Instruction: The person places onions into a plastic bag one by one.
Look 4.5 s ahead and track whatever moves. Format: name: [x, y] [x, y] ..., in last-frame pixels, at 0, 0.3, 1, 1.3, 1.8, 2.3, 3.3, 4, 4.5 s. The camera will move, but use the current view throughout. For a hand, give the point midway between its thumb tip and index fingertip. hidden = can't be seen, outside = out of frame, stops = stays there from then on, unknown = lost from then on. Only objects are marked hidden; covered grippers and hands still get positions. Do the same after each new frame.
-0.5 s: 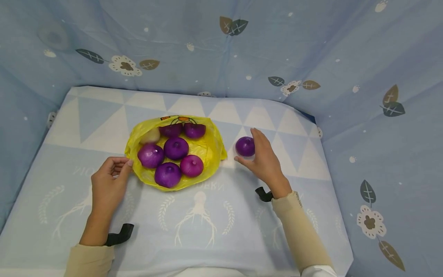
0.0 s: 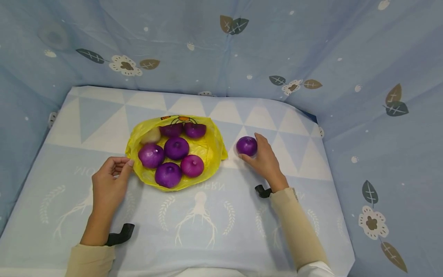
dark purple onion: [247, 146] [247, 146] [247, 147] [247, 148] [248, 149] [246, 151] [203, 146] stops
right hand: [246, 145] [245, 145] [245, 147] [246, 148] [247, 149] [245, 151] [202, 147] stops

